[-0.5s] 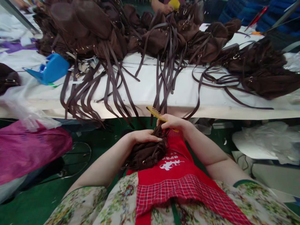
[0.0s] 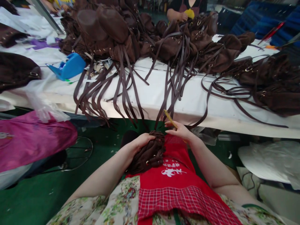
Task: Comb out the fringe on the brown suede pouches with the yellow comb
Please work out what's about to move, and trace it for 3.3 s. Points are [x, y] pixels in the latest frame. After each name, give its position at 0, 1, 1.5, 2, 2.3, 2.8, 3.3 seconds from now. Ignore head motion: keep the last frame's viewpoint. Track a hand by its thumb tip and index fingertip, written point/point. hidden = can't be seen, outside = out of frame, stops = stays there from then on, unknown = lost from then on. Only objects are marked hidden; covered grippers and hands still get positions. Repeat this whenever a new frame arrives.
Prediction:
yellow comb brush: [169, 118] [166, 125] [165, 128] [155, 135] [168, 138] [157, 137] [157, 144]
left hand: [157, 139]/[160, 140] [149, 115]/[155, 118] [157, 139]/[157, 144] [158, 140]/[158, 145] [161, 145]/[159, 150] [146, 128]/[147, 133] [140, 129]/[141, 132]
right hand: [167, 132]/[165, 125] [151, 121]/[151, 119] [168, 131]/[169, 135] [161, 138]/[162, 139] [169, 138]/[171, 141] [160, 153]/[154, 140] [159, 159]/[154, 149]

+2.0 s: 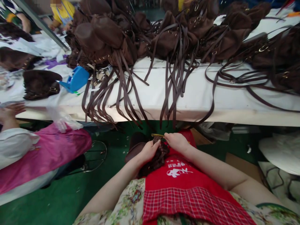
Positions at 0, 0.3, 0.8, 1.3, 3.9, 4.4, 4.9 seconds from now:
yellow comb brush: [159, 136] [173, 137] [160, 138] [161, 145] [159, 138] [166, 130] [158, 135]
brown suede pouch: [152, 159] [153, 157] [150, 154] [148, 156] [150, 159] [149, 157] [147, 157]
left hand: [161, 141]/[162, 146] [164, 146]/[162, 151] [147, 130]/[149, 135] [143, 131]/[143, 134] [161, 143]/[160, 149] [156, 142]/[159, 145] [157, 143]/[158, 149]
right hand: [164, 138]/[166, 139] [174, 137]/[176, 140] [163, 154]/[157, 141] [163, 160]/[158, 150] [162, 138]/[164, 139] [171, 131]/[172, 132] [162, 137]/[165, 139]

